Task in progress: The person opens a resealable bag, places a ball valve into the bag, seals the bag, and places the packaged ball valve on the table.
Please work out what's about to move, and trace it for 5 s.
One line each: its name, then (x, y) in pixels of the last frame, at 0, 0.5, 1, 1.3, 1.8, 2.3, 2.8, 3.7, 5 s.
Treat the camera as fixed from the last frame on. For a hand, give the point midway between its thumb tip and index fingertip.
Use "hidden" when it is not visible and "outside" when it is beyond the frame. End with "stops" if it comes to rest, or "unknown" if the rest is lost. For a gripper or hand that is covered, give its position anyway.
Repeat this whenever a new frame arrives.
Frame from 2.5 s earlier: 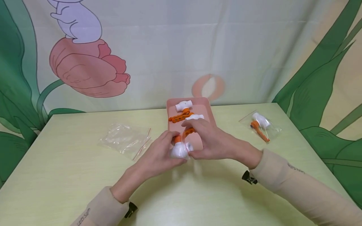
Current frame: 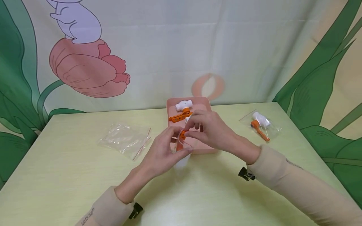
white ball valve with orange handle: (181, 151) (182, 151) (185, 151) (187, 151) (187, 154) (183, 152) (180, 149) (182, 145) (187, 146)
clear resealable bag with red strip: (182, 154) (182, 155) (186, 153) (189, 151) (190, 151) (188, 149) (186, 143) stops
left hand: (185, 138) (185, 139) (187, 141) (188, 143) (183, 135) (182, 137) (178, 133) (174, 127) (172, 127)
right hand: (182, 131) (181, 133) (182, 134) (183, 134) (183, 132) (183, 130) (189, 125) (194, 129) (196, 127)

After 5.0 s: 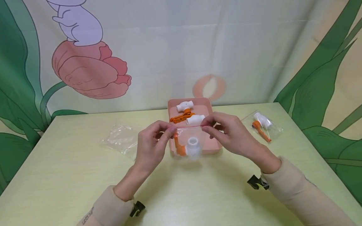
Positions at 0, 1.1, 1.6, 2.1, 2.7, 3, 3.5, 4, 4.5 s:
white ball valve with orange handle: (188, 147) (193, 145) (192, 145) (189, 146) (191, 148) (192, 148) (192, 150) stops
left hand: (173, 128) (176, 127) (177, 130) (177, 129) (179, 129) (181, 130) (184, 131) stops
right hand: (196, 128) (198, 126) (196, 127) (195, 126) (190, 129) (191, 130) (189, 130) (187, 132) (188, 133)

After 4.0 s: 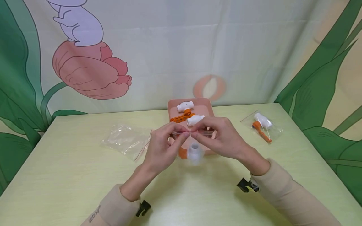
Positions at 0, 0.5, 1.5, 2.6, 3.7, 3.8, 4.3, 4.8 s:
white ball valve with orange handle: (191, 153) (194, 153) (192, 148) (191, 150) (190, 136) (190, 136) (192, 134) (193, 134)
clear resealable bag with red strip: (191, 147) (193, 147) (192, 144) (192, 144) (190, 130) (190, 130) stops
left hand: (184, 132) (186, 133) (178, 134) (178, 132) (172, 122) (172, 122) (174, 122) (175, 123)
right hand: (187, 132) (189, 134) (195, 129) (198, 127) (186, 133) stops

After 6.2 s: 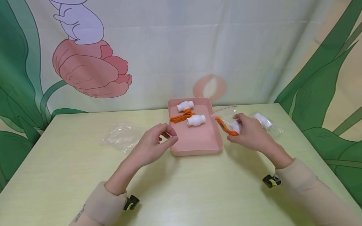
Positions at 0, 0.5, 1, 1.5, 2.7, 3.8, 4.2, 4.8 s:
white ball valve with orange handle: (231, 127) (240, 134) (243, 132) (245, 129) (251, 123) (256, 125) stops
clear resealable bag with red strip: (228, 121) (238, 128) (242, 126) (243, 125) (249, 119) (253, 121) stops
bagged white and orange ball valve: (265, 124) (265, 124) (265, 124) (265, 122) (270, 117) stops
left hand: (173, 135) (173, 139) (174, 144) (174, 148) (158, 132) (144, 138) (142, 137) (144, 136)
right hand: (221, 125) (231, 134) (234, 132) (236, 129) (241, 122) (223, 118) (218, 120) (213, 122)

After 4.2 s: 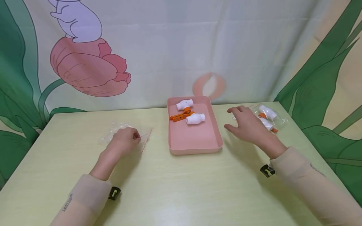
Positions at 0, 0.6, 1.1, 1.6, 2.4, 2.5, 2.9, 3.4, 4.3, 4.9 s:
clear resealable bag with red strip: (130, 138) (131, 138) (135, 137) (148, 135) (164, 136) (166, 136) (168, 138) (171, 140) (178, 140) (179, 138)
left hand: (141, 136) (144, 135) (149, 132) (159, 130) (175, 133) (176, 134) (179, 135) (184, 138) (185, 138) (185, 135)
right hand: (218, 118) (213, 120) (205, 124) (193, 132) (182, 131) (182, 131) (186, 129) (185, 129) (188, 128) (190, 127)

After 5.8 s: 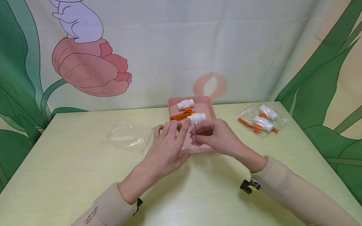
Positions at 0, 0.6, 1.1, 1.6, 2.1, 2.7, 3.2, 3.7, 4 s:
left hand: (184, 135) (183, 134) (175, 132) (174, 134) (169, 131) (167, 134) (179, 136) (183, 136) (182, 137)

